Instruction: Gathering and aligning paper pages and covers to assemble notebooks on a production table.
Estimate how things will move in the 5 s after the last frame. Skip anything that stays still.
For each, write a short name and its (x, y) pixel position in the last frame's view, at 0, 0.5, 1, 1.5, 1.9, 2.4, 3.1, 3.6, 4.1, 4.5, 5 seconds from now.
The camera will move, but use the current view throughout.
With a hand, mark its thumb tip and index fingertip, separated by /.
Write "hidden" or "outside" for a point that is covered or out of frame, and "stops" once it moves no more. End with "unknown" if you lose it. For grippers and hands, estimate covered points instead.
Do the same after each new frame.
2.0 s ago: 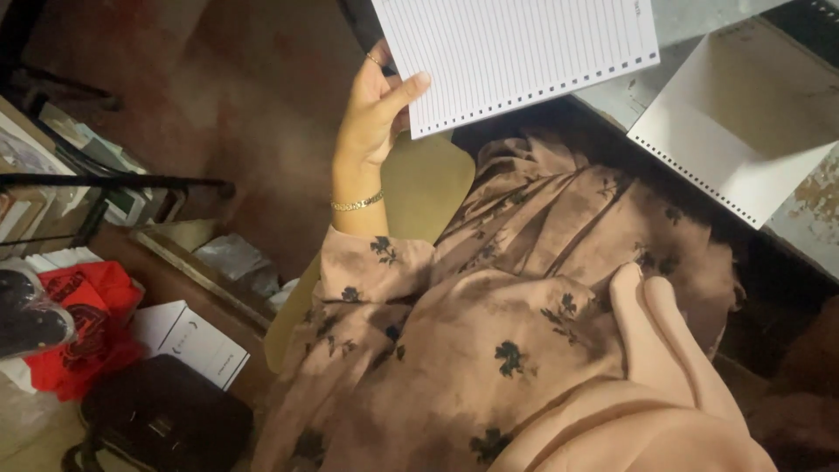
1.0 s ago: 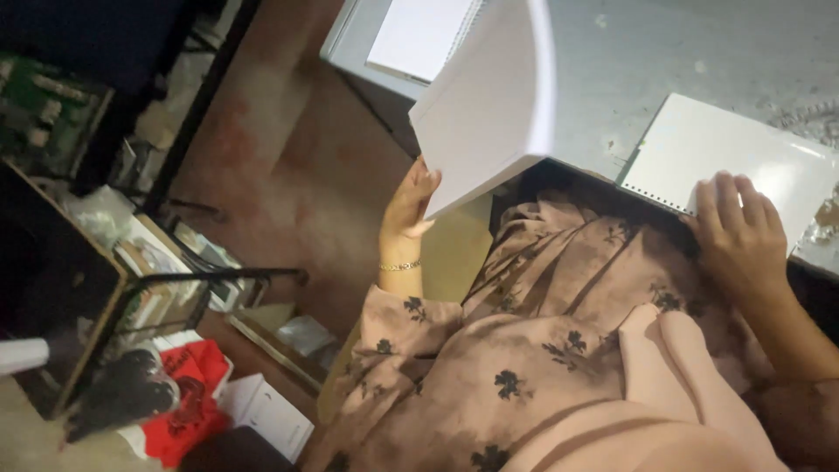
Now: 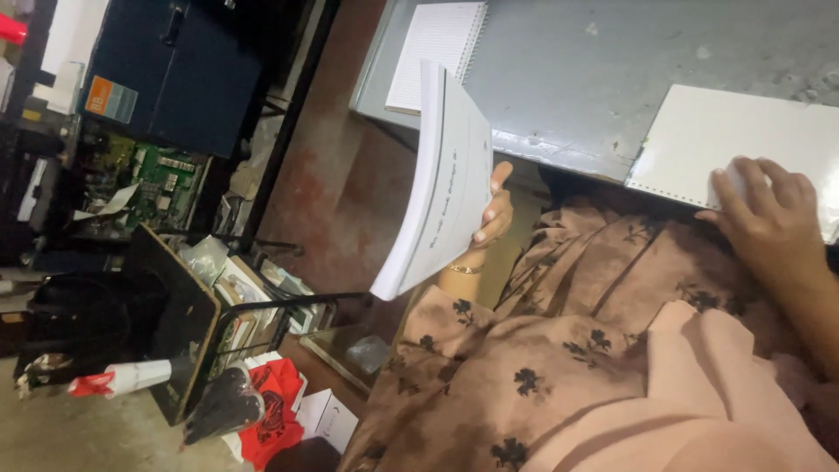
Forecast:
stack of punched lined pages: (439, 181) (665, 169) (582, 89) (637, 92) (693, 113) (696, 115) (698, 117) (698, 117) (693, 119) (703, 123) (698, 127)
glossy punched notebook cover: (737, 151) outside outside (741, 165) (756, 213) (773, 226) stops
left hand: (468, 187)/(506, 187) (562, 191)/(554, 157) (511, 128)/(495, 101) (573, 128)/(579, 115) (603, 146)/(602, 130) stops
right hand: (695, 210)/(716, 176) (787, 214)/(778, 177) (828, 196)/outside (789, 231)/(787, 220) (806, 251)/(798, 233) (783, 237)/(795, 224) (778, 235)/(792, 223) (782, 237)/(793, 230) (800, 248)/(816, 238) (781, 230)/(790, 223) (775, 232)/(786, 223)

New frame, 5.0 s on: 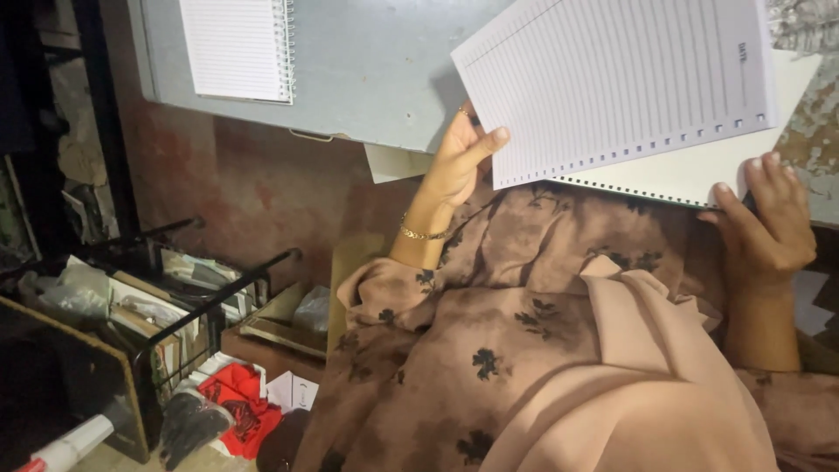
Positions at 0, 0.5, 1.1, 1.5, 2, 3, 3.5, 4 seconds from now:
stack of punched lined pages: (619, 81) (613, 79) (620, 78) (640, 106) (641, 175) (533, 326) (443, 94) (421, 64)
left hand: (505, 132)/(493, 92) (503, 135)/(490, 93) (507, 133)/(493, 90) (509, 155)/(490, 98) (517, 199)/(501, 143) (462, 185)/(434, 146) (354, 132)/(318, 110) (355, 104)/(326, 83)
right hand: (702, 210)/(713, 195) (703, 206)/(714, 196) (706, 207)/(725, 192) (825, 205)/(797, 152) (761, 270)/(800, 218) outside (551, 128)/(550, 117) (510, 70)/(494, 54)

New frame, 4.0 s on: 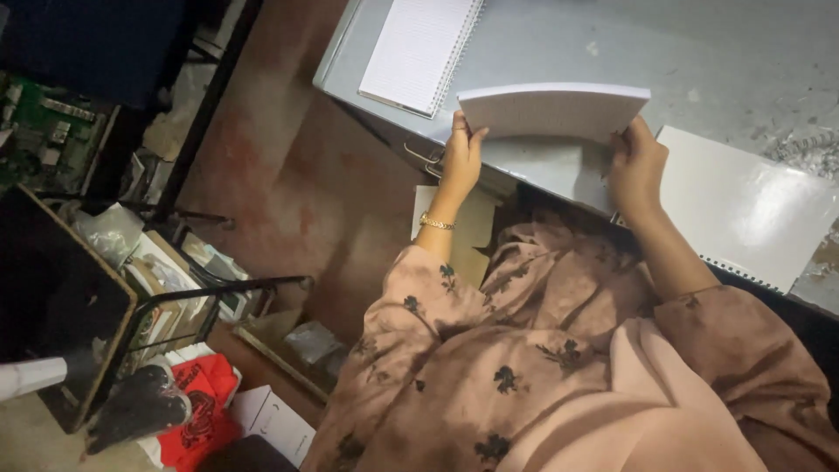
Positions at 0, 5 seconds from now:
stack of punched lined pages: (553, 111) (727, 197)
left hand: (489, 126)/(470, 107) (644, 202)/(641, 172)

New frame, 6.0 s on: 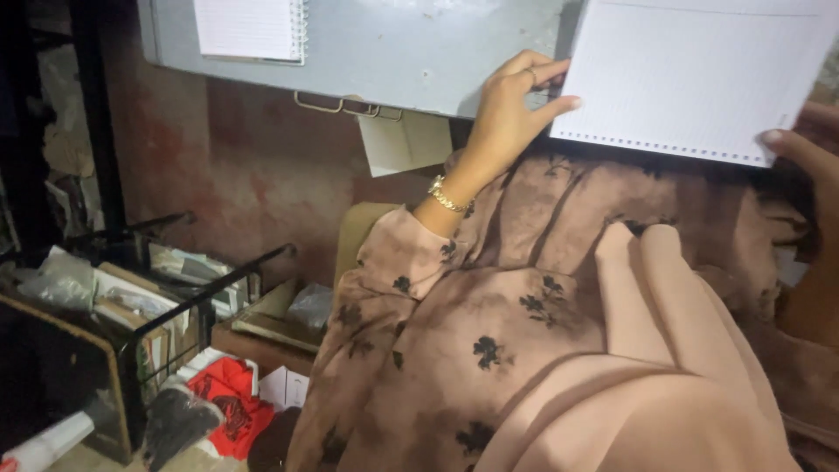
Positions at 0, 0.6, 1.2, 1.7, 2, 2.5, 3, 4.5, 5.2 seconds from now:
left hand: (580, 103)/(570, 60) (578, 102)/(568, 61) (584, 106)/(572, 60) (582, 107)/(568, 59) (584, 103)/(570, 60) (542, 167)/(541, 151) (548, 149)/(552, 141) (549, 146)/(542, 141) (549, 150)/(542, 142)
right hand: (762, 135)/(774, 103) (754, 132)/(783, 112) (781, 122)/(807, 109) outside outside (600, 141)/(603, 141) (564, 140)/(562, 134) (558, 148)/(558, 142) (555, 151)/(551, 145)

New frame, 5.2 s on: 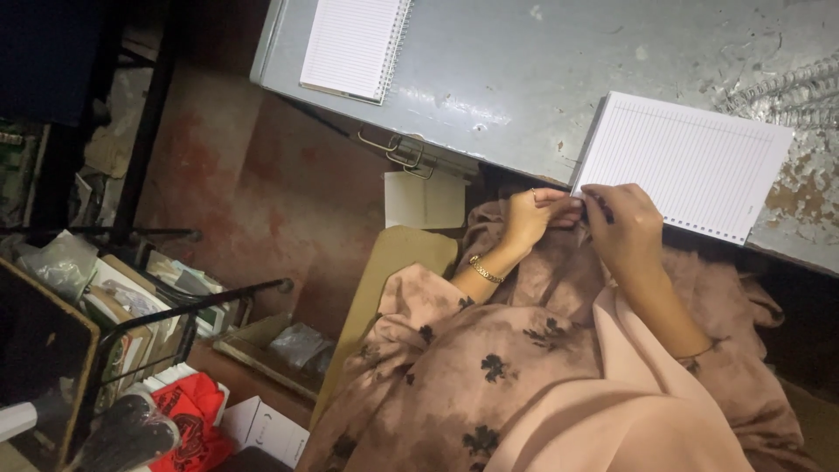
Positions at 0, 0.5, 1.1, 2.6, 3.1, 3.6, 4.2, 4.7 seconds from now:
thin metal pin: hidden (787, 236) (773, 242) (755, 250) (750, 251) (753, 250) (757, 250) (762, 248)
left hand: (577, 203)/(570, 197) (641, 250)/(643, 240) (713, 248)/(712, 243) (729, 251)/(721, 256) stops
right hand: (588, 195)/(587, 188) (817, 237)/(808, 239) (790, 242)/(788, 240) (765, 251)/(769, 248) stops

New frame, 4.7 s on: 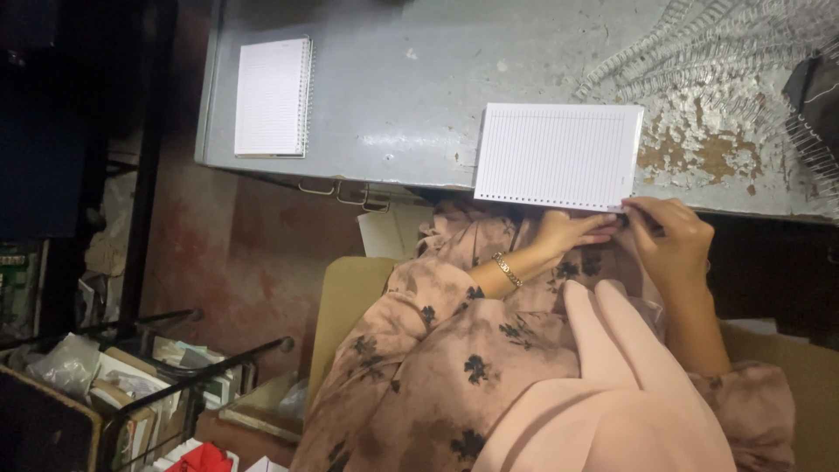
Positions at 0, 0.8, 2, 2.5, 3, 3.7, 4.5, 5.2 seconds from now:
thin metal pin: (623, 206) (624, 200) (598, 208) (608, 202) (595, 205) (583, 203) (553, 206) (486, 195)
left hand: (610, 215)/(613, 219) (598, 217)/(602, 219) (585, 215)/(589, 223) (582, 218)/(588, 223) (579, 215)/(585, 219) (566, 217)/(568, 222) (555, 218)/(549, 213) (502, 214)/(494, 204)
right hand: (629, 208)/(627, 205) (630, 202)/(627, 199) (606, 209)/(604, 207) (614, 202)/(612, 201) (597, 207)/(595, 202) (588, 201)/(587, 199) (564, 208)/(556, 201) (496, 195)/(486, 189)

